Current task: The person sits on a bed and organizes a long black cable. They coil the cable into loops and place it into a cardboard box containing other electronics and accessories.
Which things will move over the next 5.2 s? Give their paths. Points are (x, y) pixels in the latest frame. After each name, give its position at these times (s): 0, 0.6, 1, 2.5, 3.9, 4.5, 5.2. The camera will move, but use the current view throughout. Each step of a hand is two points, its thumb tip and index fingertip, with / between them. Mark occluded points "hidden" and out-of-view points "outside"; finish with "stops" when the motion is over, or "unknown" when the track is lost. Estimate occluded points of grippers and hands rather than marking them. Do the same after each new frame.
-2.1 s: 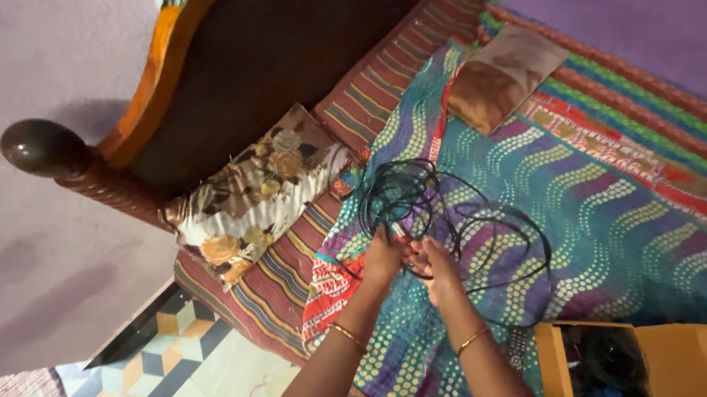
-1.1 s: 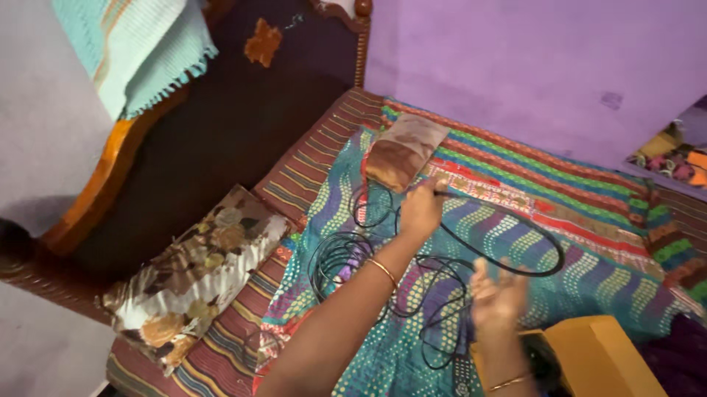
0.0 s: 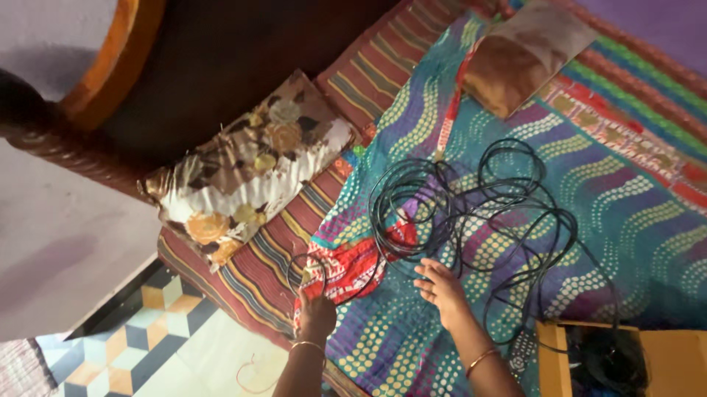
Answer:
long black cable: (447, 218) (453, 210) (529, 271) (615, 328) outside outside (610, 375)
left hand: (330, 310)/(327, 307) (379, 218)/(375, 215) outside (606, 302)/(548, 156) outside (667, 318)/(661, 309) (604, 268)/(573, 235)
right hand: (428, 268)/(423, 262) (423, 260)/(421, 252) (563, 216)/(626, 193) outside (694, 367)/(679, 338) outside outside

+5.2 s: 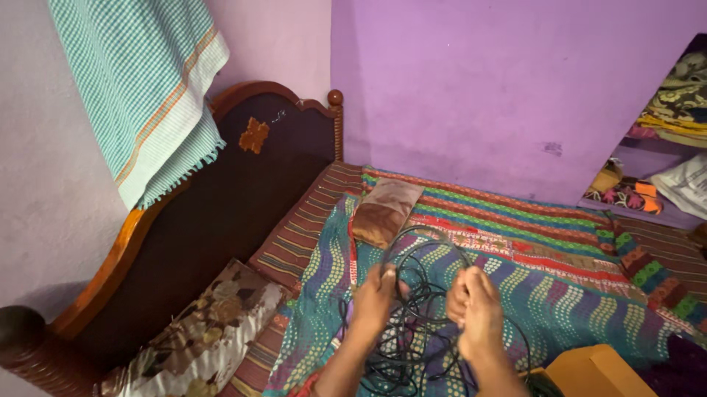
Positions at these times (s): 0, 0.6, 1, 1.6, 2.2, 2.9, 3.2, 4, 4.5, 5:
long black cable: (414, 320) (397, 307) (386, 292) (404, 295) (406, 327) (395, 303) (397, 301) (394, 298) (402, 283) (412, 284)
left hand: (389, 267)/(381, 261) (370, 249)/(368, 234) (330, 250)/(337, 241) (388, 281)/(385, 269) (425, 309)/(414, 233) (380, 242)/(381, 233) (362, 269)/(360, 248) (361, 254)/(364, 239) (349, 250)/(349, 235) (391, 250)/(381, 228)
right hand: (470, 266)/(458, 283) (415, 254)/(403, 259) (398, 325)/(405, 282) (435, 268)/(428, 268) (410, 271)/(407, 230) (431, 294)/(395, 279) (434, 265)/(423, 278) (439, 293)/(416, 276) (461, 276)/(441, 273) (449, 257)/(438, 259)

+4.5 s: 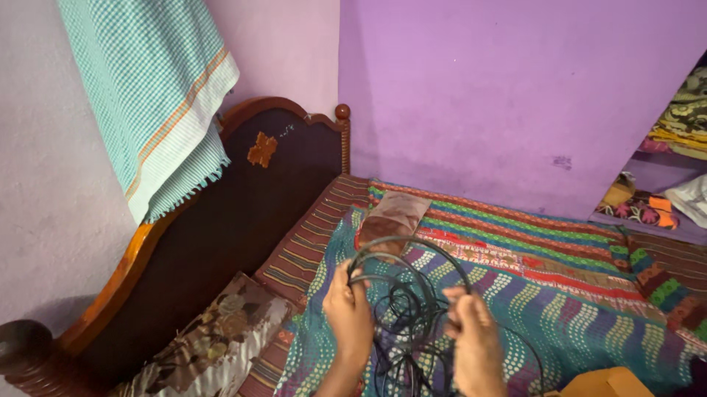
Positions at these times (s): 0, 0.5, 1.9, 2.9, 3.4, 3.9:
long black cable: (409, 309) (418, 310) (434, 307) (405, 283) (437, 295) (420, 318)
left hand: (354, 274)/(354, 258) (397, 274)/(388, 251) (410, 301)/(400, 256) (361, 244)/(366, 240) (431, 313)/(418, 274) (410, 263)/(412, 244)
right hand: (469, 302)/(449, 298) (457, 284)/(445, 285) (451, 272)/(450, 274) (468, 260)/(456, 251) (474, 247)/(473, 244) (424, 283)/(429, 246)

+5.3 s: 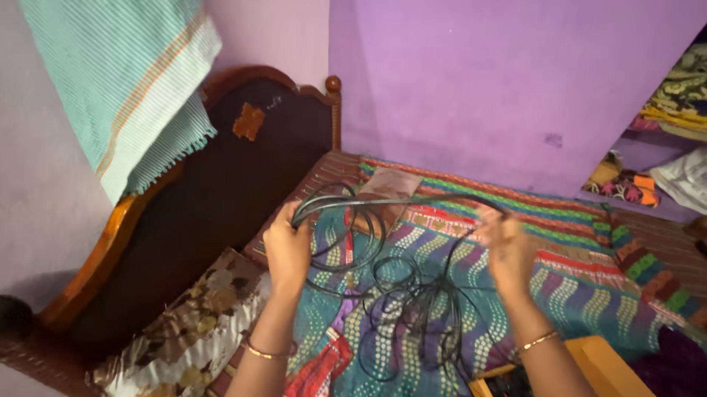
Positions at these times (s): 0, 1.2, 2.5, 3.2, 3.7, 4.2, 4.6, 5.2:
long black cable: (392, 265) (390, 297) (406, 288) (397, 281) (398, 282) (406, 298) (406, 304) (390, 294)
left hand: (305, 219)/(305, 206) (360, 229)/(367, 214) (388, 275)/(375, 190) (357, 235)/(361, 226) (362, 255)/(362, 247) (352, 290)/(383, 231) (395, 248)/(401, 232) (357, 238)/(362, 231)
right hand: (483, 227)/(475, 230) (445, 281)/(412, 235) (409, 262)/(408, 219) (420, 299)/(410, 274) (414, 251)/(422, 245) (414, 261)/(411, 236) (397, 262)/(405, 233) (411, 289)/(419, 283)

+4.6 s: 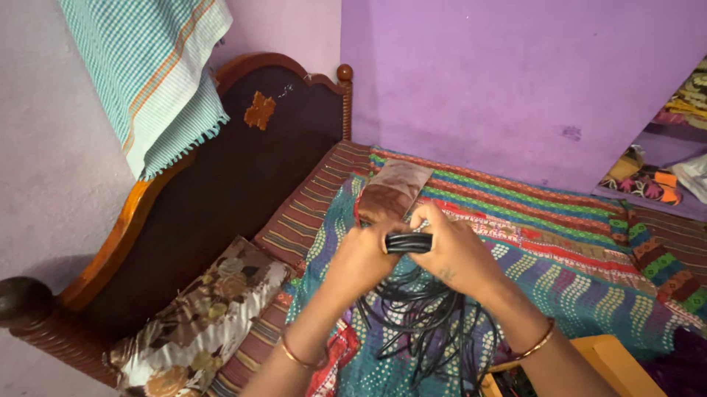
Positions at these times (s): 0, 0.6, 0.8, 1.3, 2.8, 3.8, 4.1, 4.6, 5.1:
long black cable: (414, 296) (398, 285) (406, 269) (400, 274) (366, 272) (392, 284) (400, 294) (413, 311) (424, 304)
left hand: (405, 239)/(411, 224) (366, 229)/(372, 222) (339, 229)/(342, 215) (327, 249)/(328, 233) (298, 223)/(298, 219) (329, 272)/(330, 250) (324, 274)/(324, 270) (365, 285)/(367, 279) (351, 311)/(357, 287)
right hand: (406, 253)/(415, 225) (419, 282)/(427, 276) (467, 222)/(469, 230) (460, 248)/(463, 243) (429, 363)/(428, 361) (621, 244)/(589, 247) (603, 283)/(589, 288) (458, 299)/(456, 288) (484, 244)/(478, 251)

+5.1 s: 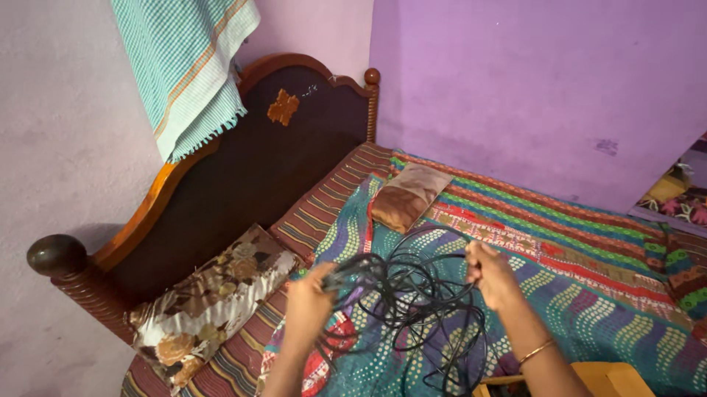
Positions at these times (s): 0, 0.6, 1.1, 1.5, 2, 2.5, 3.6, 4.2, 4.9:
long black cable: (403, 292) (424, 298) (417, 299) (433, 278) (417, 299) (415, 290) (410, 285) (410, 289) (437, 281)
left hand: (331, 289)/(338, 267) (396, 313)/(392, 294) (374, 305)/(381, 281) (394, 302)/(393, 279) (383, 288)/(387, 268) (375, 288)/(383, 274) (392, 266)/(395, 245) (390, 239)/(395, 224) (374, 320)/(387, 297)
right hand: (471, 243)/(466, 250) (494, 217)/(484, 220) (449, 246)/(438, 240) (396, 316)/(386, 287) (440, 242)/(431, 230) (430, 233)/(423, 240) (411, 283)/(423, 205) (418, 275)/(406, 238) (545, 193)/(540, 196)

